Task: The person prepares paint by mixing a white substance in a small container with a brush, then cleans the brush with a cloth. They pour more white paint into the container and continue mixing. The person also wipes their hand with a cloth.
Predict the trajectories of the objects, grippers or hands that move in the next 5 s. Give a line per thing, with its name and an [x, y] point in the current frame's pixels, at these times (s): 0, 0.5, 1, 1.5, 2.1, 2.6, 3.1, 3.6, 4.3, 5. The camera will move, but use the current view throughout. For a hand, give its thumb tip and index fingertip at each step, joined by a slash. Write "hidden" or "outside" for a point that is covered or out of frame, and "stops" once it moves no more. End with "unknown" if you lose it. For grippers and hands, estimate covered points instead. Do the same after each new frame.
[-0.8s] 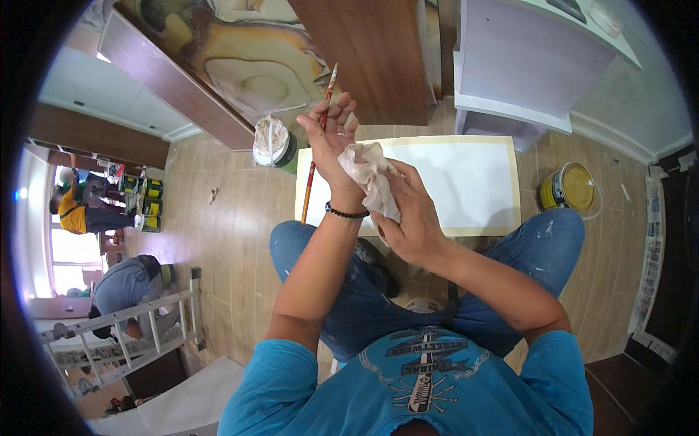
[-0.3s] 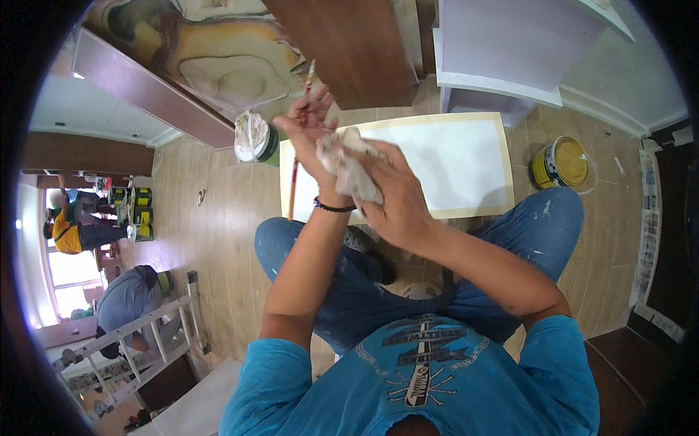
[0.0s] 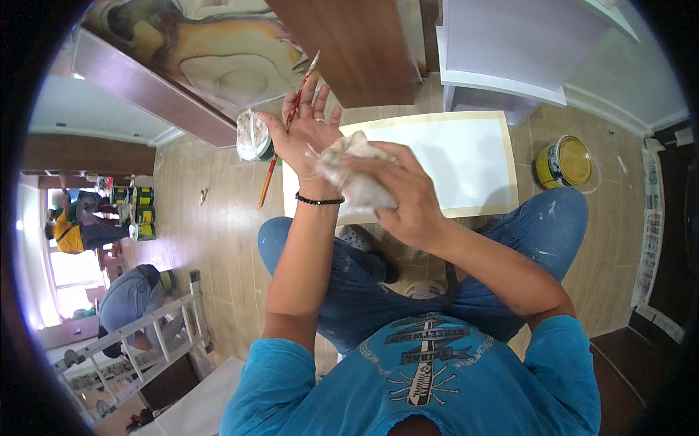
thin red paintbrush: [285, 129] [307, 127] [331, 133] [325, 130] [338, 127] [324, 118] [337, 120] [315, 120] [316, 125] [330, 124]
stained white cloth: [354, 171] [351, 166] [370, 149] [370, 150] [369, 138] [397, 113] [363, 137] [358, 178] [366, 163] [371, 157]
left hand: [256, 112]/[298, 89] [282, 114]/[325, 90] [307, 110]/[348, 95] [306, 106]/[349, 94] [306, 106]/[355, 90] [291, 100]/[348, 74] [304, 103]/[359, 80] [289, 103]/[339, 74] [289, 107]/[331, 79] [302, 106]/[354, 81]
right hand: [371, 193]/[356, 159] [362, 184]/[362, 155] [361, 167]/[367, 150] [367, 165]/[369, 149] [371, 165]/[368, 139] [387, 140]/[389, 117] [369, 168]/[364, 132] [358, 180]/[366, 161] [361, 175]/[364, 151] [366, 171]/[372, 149]

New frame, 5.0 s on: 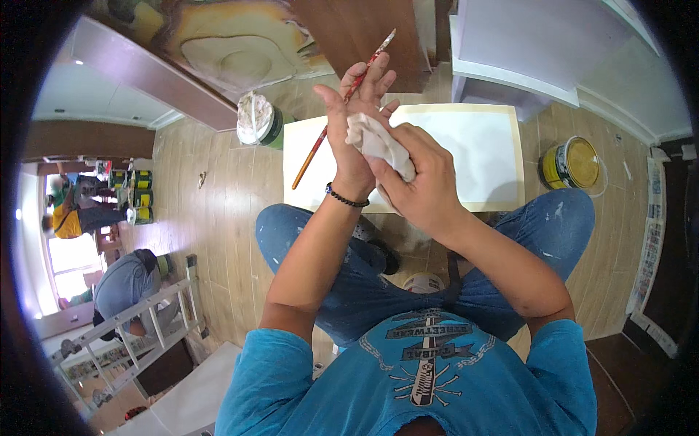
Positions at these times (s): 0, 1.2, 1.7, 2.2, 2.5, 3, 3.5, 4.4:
thin red paintbrush: [337, 109] [257, 100] [259, 95] [288, 99] [296, 97] [312, 99] [387, 71] [391, 125]
stained white cloth: [379, 146] [513, 65] [600, 156] [583, 166] stops
small clear cup of white paint: hidden hidden hidden hidden hidden hidden [602, 32] [487, 125]
left hand: [308, 89]/[365, 65] [234, 88]/[274, 59] [241, 86]/[280, 71] [266, 84]/[311, 72] [278, 80]/[321, 69] [314, 74]/[351, 61] [419, 46]/[433, 50] [425, 118]/[420, 94]
right hand: [374, 161]/[382, 138] [486, 78]/[484, 73] [598, 154]/[600, 153] [619, 126]/[629, 126] unknown

